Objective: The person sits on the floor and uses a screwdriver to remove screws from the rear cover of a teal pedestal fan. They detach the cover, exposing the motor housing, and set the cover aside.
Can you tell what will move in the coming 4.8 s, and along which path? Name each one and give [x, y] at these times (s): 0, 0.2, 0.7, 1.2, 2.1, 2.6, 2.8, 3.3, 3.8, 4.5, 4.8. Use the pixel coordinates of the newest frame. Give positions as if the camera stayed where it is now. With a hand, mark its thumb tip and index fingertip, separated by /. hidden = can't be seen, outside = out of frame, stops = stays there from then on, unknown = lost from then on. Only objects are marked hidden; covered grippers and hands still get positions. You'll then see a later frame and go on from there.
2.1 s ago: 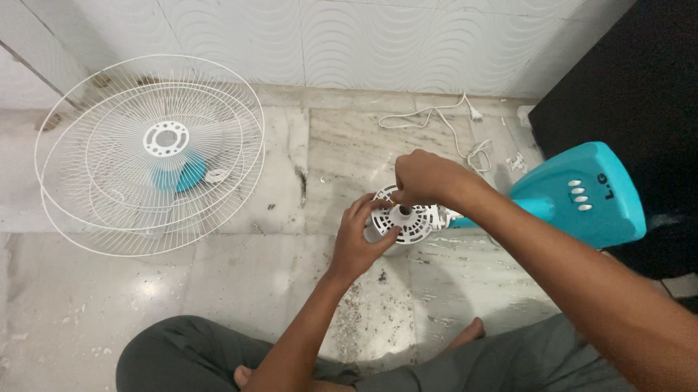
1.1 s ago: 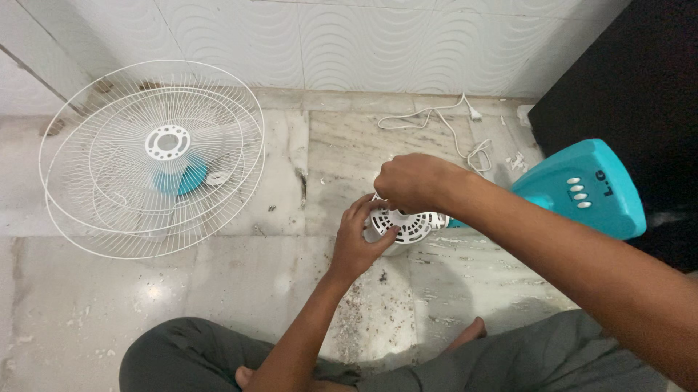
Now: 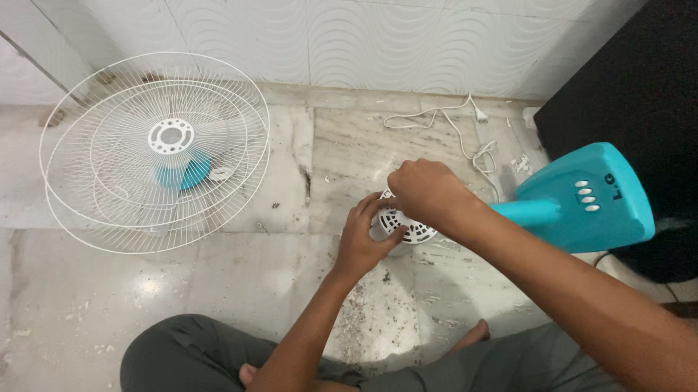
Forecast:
right hand: [389, 208]/[413, 196] [394, 197]/[402, 192] [404, 207]/[405, 195] [408, 200]/[407, 196] [409, 215]/[403, 193] [401, 206]/[408, 193] [399, 207]/[405, 195] [408, 210]/[402, 198] [396, 203]/[416, 196] [403, 210]/[404, 196] [406, 214]/[405, 195]

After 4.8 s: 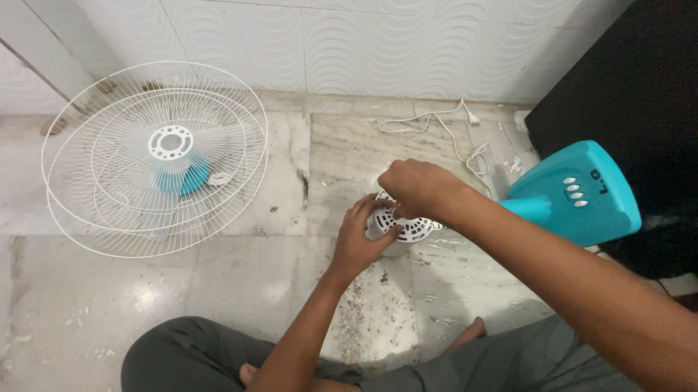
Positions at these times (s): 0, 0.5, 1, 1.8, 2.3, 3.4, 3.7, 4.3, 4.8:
teal fan body with white motor housing: [521, 208] [519, 209] [522, 209] [517, 210] [517, 209] [512, 200] [510, 188] [512, 163] [511, 150]
yellow-handled screwdriver: [396, 205] hidden hidden hidden hidden hidden hidden hidden [407, 138]
left hand: [401, 230]/[388, 203] [401, 230]/[385, 204] [402, 230]/[385, 201] [401, 229]/[386, 202] [401, 229]/[388, 204] [413, 234]/[388, 191] [410, 213]/[387, 169] [414, 190]/[394, 145] [417, 185]/[399, 142]
right hand: [401, 215]/[399, 197] [403, 205]/[401, 196] [393, 208]/[396, 196] [397, 204]/[399, 200] [405, 207]/[400, 202] [399, 193]/[408, 191] [400, 169]/[410, 168] [415, 143]/[417, 141] [417, 134]/[411, 134]

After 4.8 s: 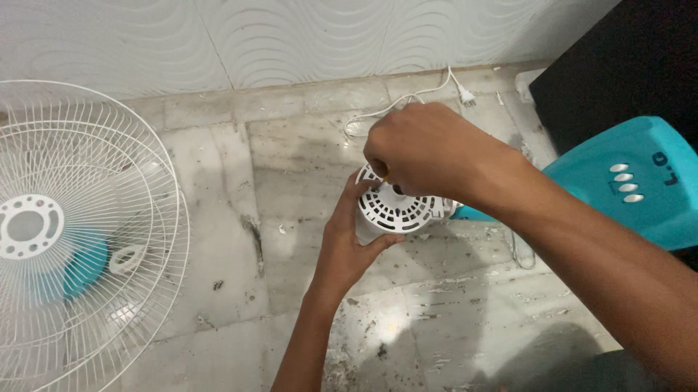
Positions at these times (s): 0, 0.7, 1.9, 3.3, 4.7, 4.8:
teal fan body with white motor housing: [548, 185] [556, 179] [565, 186] [566, 184] [574, 194] [579, 191]
right hand: [400, 171]/[391, 171] [406, 176]/[417, 169] [395, 181]/[406, 169] [414, 173]/[409, 167] [404, 185]/[410, 163] [404, 177]/[415, 154]

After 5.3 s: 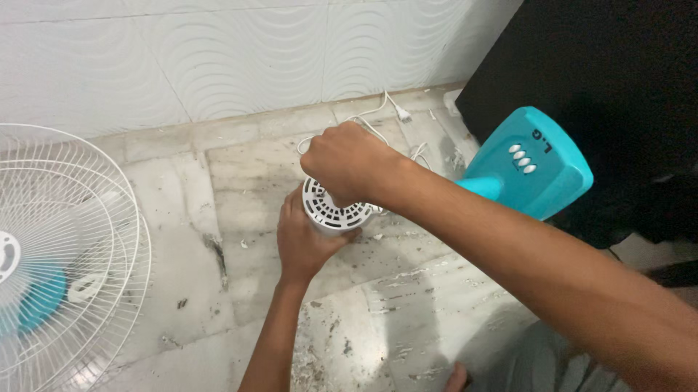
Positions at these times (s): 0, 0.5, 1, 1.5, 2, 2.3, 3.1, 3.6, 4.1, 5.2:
teal fan body with white motor housing: [474, 187] [465, 201] [461, 240] [465, 246] [463, 240] [471, 233] [464, 239] [468, 239] [467, 239] [473, 238]
left hand: [359, 230]/[312, 183] [355, 263]/[297, 217] [350, 320]/[290, 269] [322, 299]/[291, 262] [312, 293]/[291, 255] [306, 289]/[285, 250] [303, 285]/[290, 255] [298, 290]/[285, 248] stops
right hand: [346, 185]/[339, 177] [343, 222]/[335, 212] [322, 274]/[317, 268] [312, 261]/[310, 260] [317, 286]/[286, 285] [330, 277]/[324, 261] [318, 285]/[285, 289] [306, 282]/[326, 268] [321, 281]/[303, 285] [311, 283]/[300, 275]

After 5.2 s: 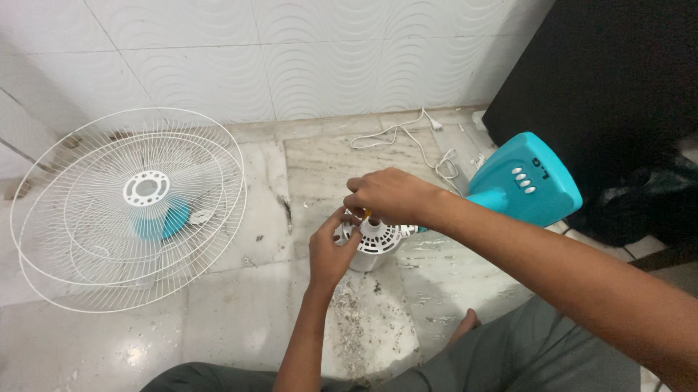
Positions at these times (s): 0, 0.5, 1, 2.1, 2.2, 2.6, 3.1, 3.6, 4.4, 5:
teal fan body with white motor housing: [482, 200] [483, 201] [479, 201] [474, 202] [476, 201] [477, 202] [477, 205] [476, 204] [476, 205] [470, 211]
yellow-handled screwdriver: [366, 212] [363, 214] [360, 213] [430, 229] [432, 232] [428, 232] [429, 233] [428, 232] [427, 234] [428, 238]
left hand: [357, 229]/[348, 204] [356, 230]/[349, 204] [357, 231]/[351, 206] [362, 226]/[359, 223] [365, 228]/[361, 225] [368, 230]/[360, 225] [365, 226]/[359, 223] [368, 226]/[358, 218] [360, 206]/[349, 209] [276, 234]/[270, 234]
right hand: [368, 217]/[362, 211] [365, 221]/[374, 206] [373, 221]/[359, 210] [419, 229]/[418, 207] [425, 234]/[425, 209] [422, 234]/[425, 211] [422, 233]/[424, 216] [421, 233]/[423, 211] [421, 236]/[423, 213] [420, 238]/[422, 216]

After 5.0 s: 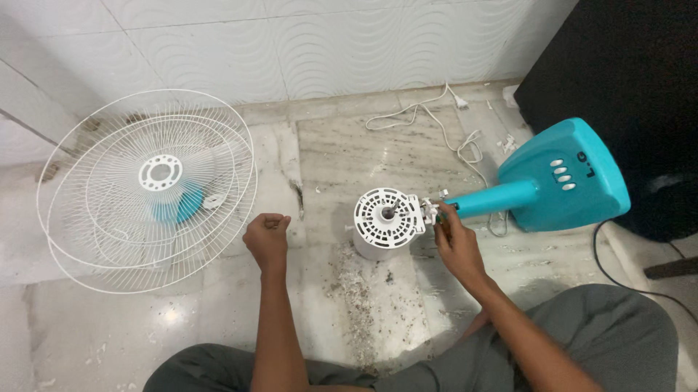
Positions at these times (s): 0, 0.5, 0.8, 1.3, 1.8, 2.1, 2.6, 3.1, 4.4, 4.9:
teal fan body with white motor housing: [493, 199] [493, 200] [494, 199] [495, 200] [493, 198] [489, 185] [420, 144] [392, 141] [398, 136] [392, 139]
yellow-handled screwdriver: [445, 226] [445, 228] [445, 227] [444, 228] [464, 233] [449, 224] hidden hidden [479, 189] [424, 211]
left hand: [288, 218]/[281, 219] [274, 228]/[266, 223] [276, 228]/[264, 223] [280, 216]/[268, 224] [399, 256]/[372, 183] [404, 253]/[369, 183] [420, 246]/[361, 204] [406, 261]/[364, 197] [432, 252]/[376, 195] [430, 249]/[388, 195]
right hand: [437, 227]/[440, 203] [436, 228]/[439, 203] [436, 229]/[440, 204] [435, 228]/[439, 204] [447, 220]/[448, 229] [435, 221]/[429, 212] [411, 199]/[405, 183] [401, 197]/[391, 189] [467, 187]/[472, 179] [413, 211]/[415, 206]

